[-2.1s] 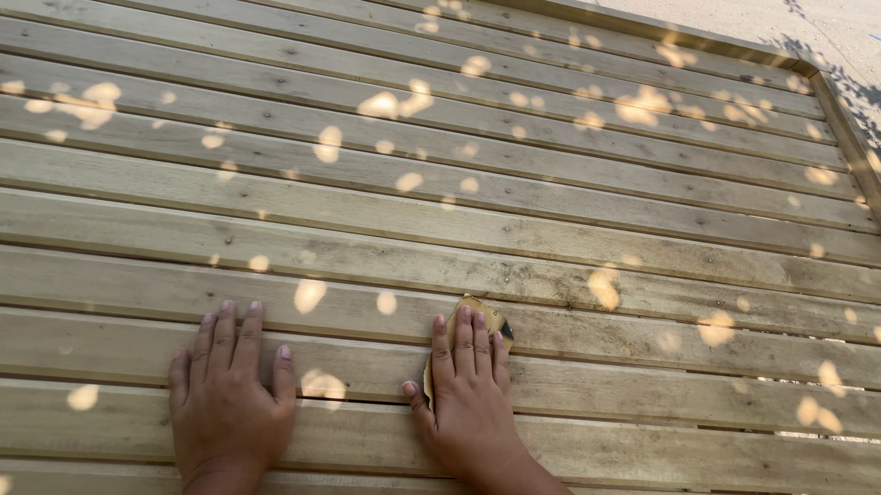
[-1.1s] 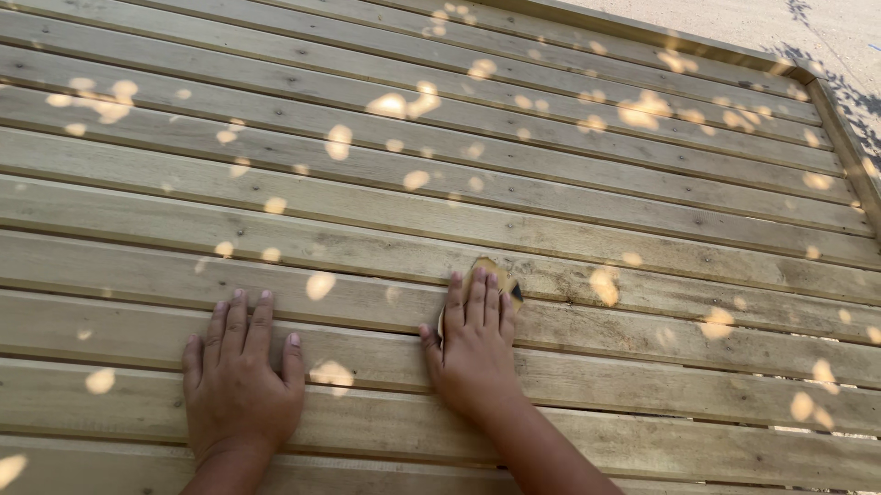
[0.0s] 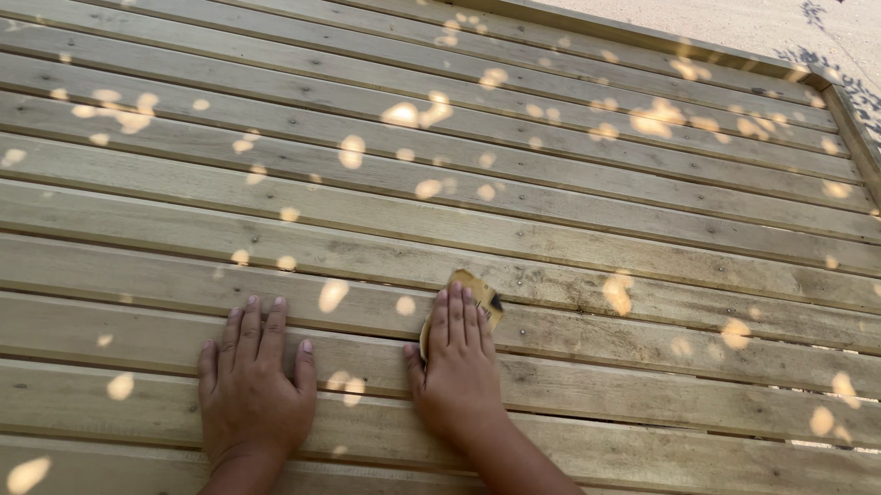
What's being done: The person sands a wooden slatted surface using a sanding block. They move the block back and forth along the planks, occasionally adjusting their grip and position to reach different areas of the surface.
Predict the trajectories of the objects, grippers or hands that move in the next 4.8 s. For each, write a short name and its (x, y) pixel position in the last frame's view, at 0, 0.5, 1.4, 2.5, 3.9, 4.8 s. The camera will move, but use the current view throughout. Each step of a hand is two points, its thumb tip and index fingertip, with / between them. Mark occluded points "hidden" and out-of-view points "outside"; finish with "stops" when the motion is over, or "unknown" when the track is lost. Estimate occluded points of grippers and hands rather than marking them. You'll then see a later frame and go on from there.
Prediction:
folded yellow and black sandpaper: (464, 308) (494, 253) (520, 255) (508, 272) (462, 212) (403, 323)
right hand: (410, 342)/(448, 290) (438, 273)/(476, 236) (472, 275)/(504, 239) (458, 300)/(488, 260) (414, 239)/(440, 198) (362, 382)/(370, 319)

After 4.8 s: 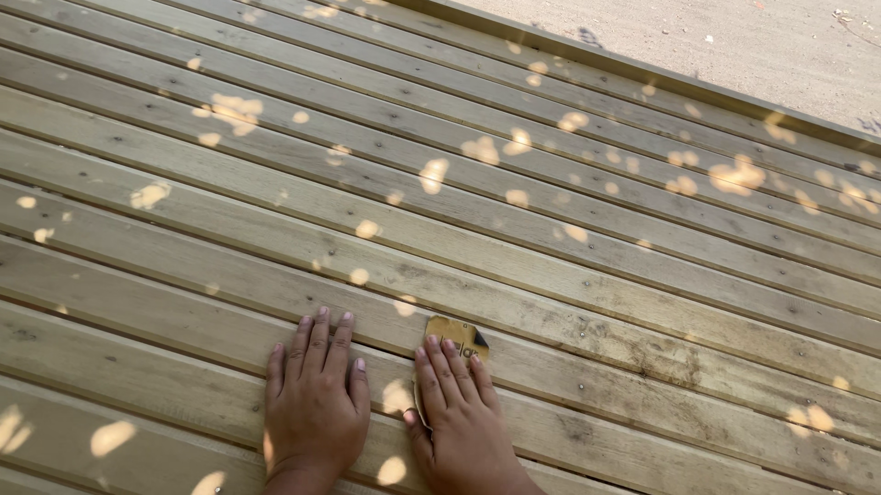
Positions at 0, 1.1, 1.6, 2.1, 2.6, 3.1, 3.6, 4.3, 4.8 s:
folded yellow and black sandpaper: (454, 355) (441, 311) (422, 231) (380, 236) (386, 359) (396, 453) (234, 358) (290, 317) (547, 396)
left hand: (357, 364)/(343, 315) (359, 361)/(344, 314) (360, 365)/(344, 315) (353, 367)/(332, 325) (360, 370)/(371, 335) outside/(436, 456) (261, 371)/(262, 334) (309, 337)/(308, 302) (563, 445)/(580, 411)
right hand: (406, 408)/(424, 345) (393, 362)/(411, 308) (376, 270)/(388, 225) (342, 280)/(350, 232) (354, 438)/(352, 382) outside (555, 441)/(581, 393) (567, 445)/(588, 398) (626, 459)/(655, 421)

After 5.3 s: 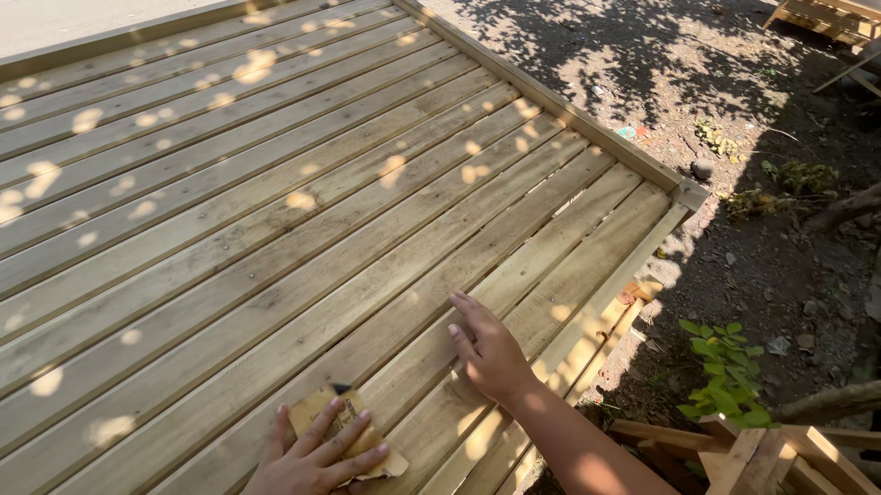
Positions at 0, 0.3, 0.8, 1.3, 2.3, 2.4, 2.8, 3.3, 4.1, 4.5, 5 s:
folded yellow and black sandpaper: (344, 432) (306, 479) (485, 334) (532, 290) (516, 298) (492, 322) (445, 370) (380, 433) (400, 412) (485, 325) (488, 320)
left hand: (367, 474)/(388, 440) outside/(397, 469) (513, 365)/(518, 354) (567, 304)/(568, 298) (541, 353)/(559, 331) (523, 368)/(539, 345) (465, 416)/(490, 391) (424, 483)/(441, 450) (435, 463)/(458, 427) (514, 369)/(533, 349) (513, 365)/(534, 346)
right hand: (454, 329)/(453, 296) (490, 331)/(494, 296) (538, 308)/(526, 282) (588, 285)/(607, 261) (562, 296)/(565, 279) (567, 295)/(567, 276) (566, 294)/(565, 276) (568, 295)/(565, 275) (570, 296)/(562, 277) stops

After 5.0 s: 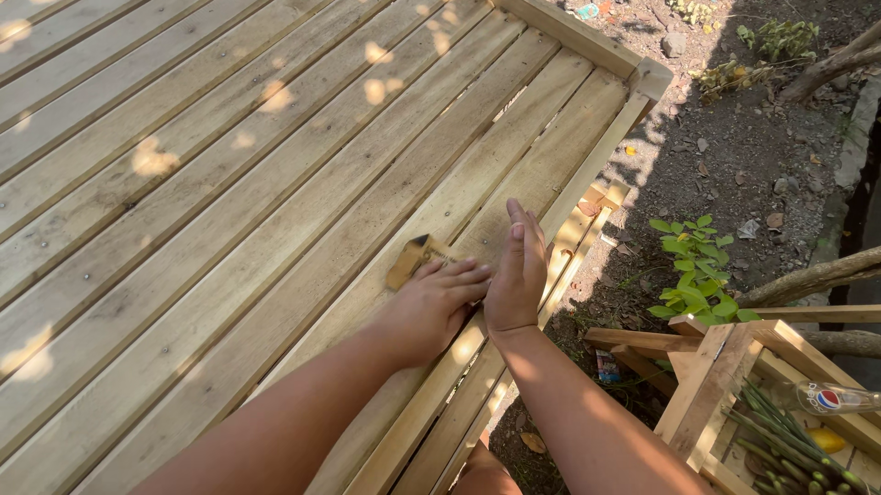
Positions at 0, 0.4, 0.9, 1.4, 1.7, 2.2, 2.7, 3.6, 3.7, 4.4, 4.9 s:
folded yellow and black sandpaper: (429, 265) (310, 422) (414, 288) (422, 277) (357, 360) (452, 238) (322, 422) (396, 321) (448, 242) (446, 246) (310, 396)
left hand: (463, 312)/(486, 285) (355, 467)/(385, 430) (453, 335)/(476, 306) (465, 318)/(482, 295) (387, 412)/(414, 386) (493, 287)/(512, 262) (353, 475)/(384, 432) (430, 363)/(455, 332) (491, 284)/(510, 254) (489, 282)/(504, 255) (317, 424)/(330, 405)
right hand: (522, 227)/(511, 202) (515, 216)/(507, 195) (520, 208)/(511, 191) (520, 206)/(511, 190) (517, 206)/(508, 191) (526, 215)/(507, 196) (523, 214)/(507, 195) (524, 222)/(507, 201) (533, 221)/(508, 199) (529, 223)/(506, 202) (461, 229)/(473, 197)

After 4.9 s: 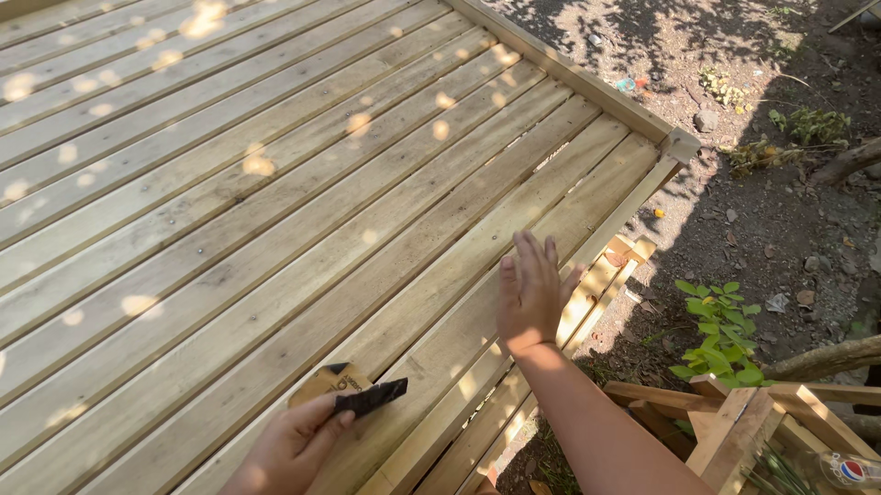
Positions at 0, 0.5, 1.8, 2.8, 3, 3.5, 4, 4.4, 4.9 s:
folded yellow and black sandpaper: (347, 392) (402, 296) (531, 270) (431, 360) (521, 280) (413, 375) (435, 348) (540, 261) (549, 251)
left hand: (350, 418)/(362, 404) (354, 311)/(359, 282) (292, 324)/(285, 293) (290, 322)/(281, 289) stops
right hand: (501, 258)/(513, 233) (417, 320)/(397, 282) (506, 287)/(491, 275) (402, 396)/(395, 385) (494, 292)/(493, 288) (380, 410)/(391, 409) (407, 365)/(409, 364) (501, 259)/(513, 270) (514, 248)/(528, 258)

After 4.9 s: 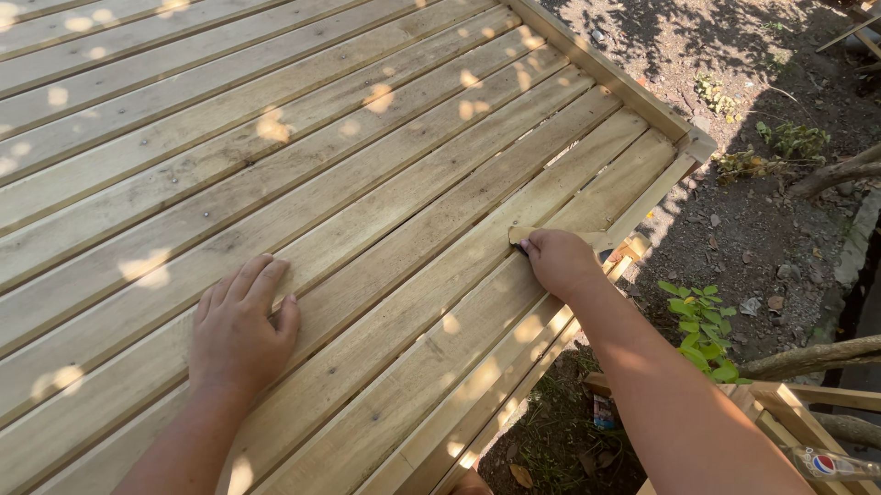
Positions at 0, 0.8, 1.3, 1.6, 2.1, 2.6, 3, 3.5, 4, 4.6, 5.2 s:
folded yellow and black sandpaper: (556, 242) (464, 304) (496, 285) (492, 286) (437, 327) (425, 358) (444, 339) (521, 270) (555, 244) (546, 249) (532, 261)
right hand: (522, 236)/(534, 247) (431, 322)/(436, 328) (458, 301)/(465, 306) (458, 304)/(465, 308) (401, 355)/(411, 354) (402, 389)/(408, 390) (410, 378)/(420, 379) (481, 277)/(485, 292) (519, 241)/(525, 249) (504, 252)/(511, 268) (487, 263)/(498, 278)

